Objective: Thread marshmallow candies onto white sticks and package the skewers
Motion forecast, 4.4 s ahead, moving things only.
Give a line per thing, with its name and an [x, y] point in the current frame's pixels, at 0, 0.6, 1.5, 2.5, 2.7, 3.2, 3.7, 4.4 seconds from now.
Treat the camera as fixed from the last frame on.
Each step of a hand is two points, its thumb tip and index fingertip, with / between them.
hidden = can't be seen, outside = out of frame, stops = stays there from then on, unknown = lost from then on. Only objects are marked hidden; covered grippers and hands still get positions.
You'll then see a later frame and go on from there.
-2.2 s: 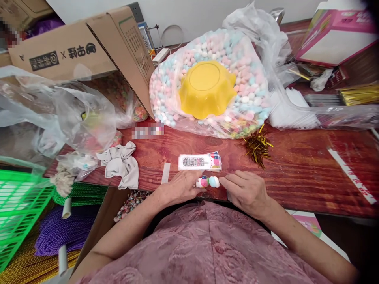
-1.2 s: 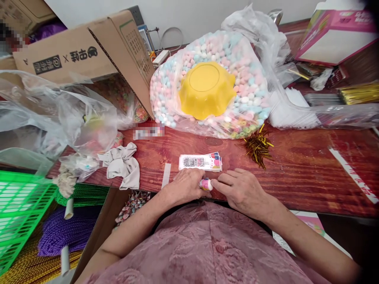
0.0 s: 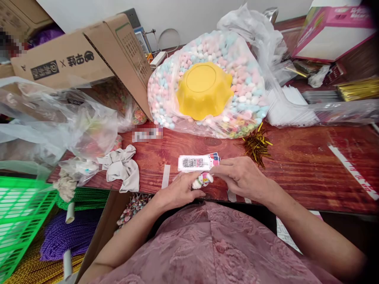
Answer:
wrapped marshmallow skewer: [203, 181] [204, 192] [198, 191] [183, 223] [179, 224] [183, 203] [188, 207] [197, 192]
left hand: [206, 195]/[209, 181] [207, 225]/[203, 204] [200, 205]/[203, 191] [180, 225]/[194, 213] [177, 226]/[181, 233] [188, 192]/[194, 195] [200, 195]/[204, 176] [203, 188]/[197, 197]

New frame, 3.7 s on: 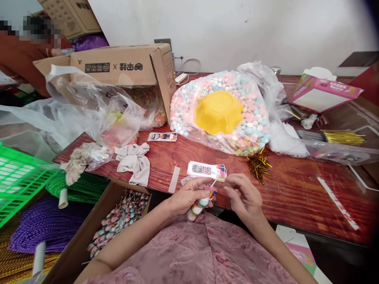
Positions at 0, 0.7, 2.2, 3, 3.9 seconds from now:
wrapped marshmallow skewer: [201, 204] [210, 192] [221, 190] [216, 189] [214, 192]
left hand: [215, 193]/[216, 181] [216, 189]/[208, 197] [223, 190]/[219, 201] [229, 182]/[224, 188] [228, 184]/[228, 187]
right hand: [227, 189]/[224, 181] [218, 180]/[223, 166] [255, 179]/[251, 181] [289, 166]/[283, 164] [231, 183]/[228, 184]

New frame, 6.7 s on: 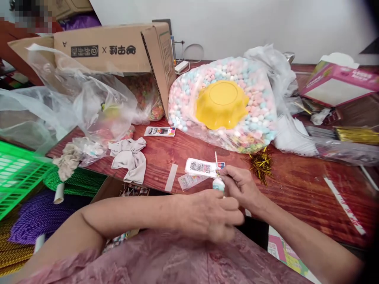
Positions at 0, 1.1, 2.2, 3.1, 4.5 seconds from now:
stack of printed wrappers: [205, 168] [205, 168] [208, 176] [169, 142] [166, 144]
single clear wrapper: [192, 181] [189, 182] [206, 176] hidden hidden
light grey cloth gloves: [129, 159] [129, 159] [129, 159] [129, 159] [142, 139]
left hand: [219, 210]/[216, 208] [137, 209]/[143, 202] [198, 180]/[199, 176] [158, 142]/[160, 140] [152, 143]/[152, 132]
right hand: [224, 178]/[223, 186] [194, 187]/[191, 184] [215, 177]/[211, 164] [230, 187]/[227, 178] [175, 144]/[169, 139]

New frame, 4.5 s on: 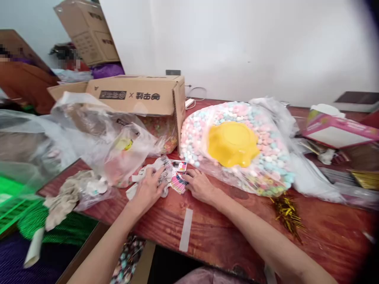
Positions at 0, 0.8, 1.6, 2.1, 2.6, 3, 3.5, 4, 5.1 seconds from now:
yellow scalloped bowl: [233, 144] [233, 144] [174, 209] [140, 127] [143, 126] stops
pile of gold twist ties: [287, 213] [287, 213] [287, 213] [287, 213] [287, 213] [287, 213] [294, 210] [290, 197] [326, 211]
left hand: [164, 182]/[164, 169] [218, 148]/[213, 148] [130, 148]/[128, 146] [89, 182]/[92, 180] [153, 198]/[158, 194] [210, 175]/[216, 163] [213, 172]/[212, 176] [214, 185]/[214, 190] [208, 143]/[209, 150]
right hand: [188, 183]/[182, 177] [257, 139]/[258, 137] [218, 214]/[210, 208] [145, 143]/[140, 139] [199, 162]/[191, 151] [272, 160]/[268, 157] [302, 208]/[309, 199] [291, 205]/[280, 197] [267, 198]/[252, 187]

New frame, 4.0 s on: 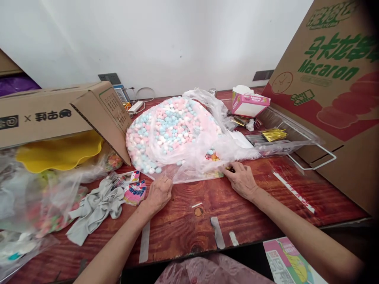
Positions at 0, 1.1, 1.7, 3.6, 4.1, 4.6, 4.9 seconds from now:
large bag of pastel marshmallows: [178, 140] [177, 147] [181, 156] [175, 152] [179, 158] stops
pile of gold twist ties: [231, 168] [245, 172] stops
left hand: [167, 185]/[170, 189] [146, 148]/[151, 154] [131, 200]/[134, 182] [177, 197]/[175, 180] [161, 201]/[163, 185] [157, 203]/[152, 176] [161, 199]/[144, 173]
right hand: [230, 175]/[223, 171] [208, 179]/[197, 173] [245, 194]/[236, 194] unknown

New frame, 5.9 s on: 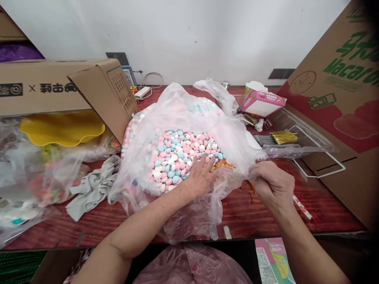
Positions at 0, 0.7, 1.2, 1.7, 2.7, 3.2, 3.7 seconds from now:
yellow scalloped bowl: [63, 128] [63, 128] [63, 128] [63, 128] [68, 129] [120, 127] [163, 125]
large bag of pastel marshmallows: [184, 154] [181, 156] [179, 160] [188, 155] [195, 153] [199, 159] [197, 160]
left hand: [217, 181]/[222, 167] [200, 179]/[206, 174] [127, 127]/[131, 125] [168, 135]/[175, 135] [72, 146]/[76, 148] unknown

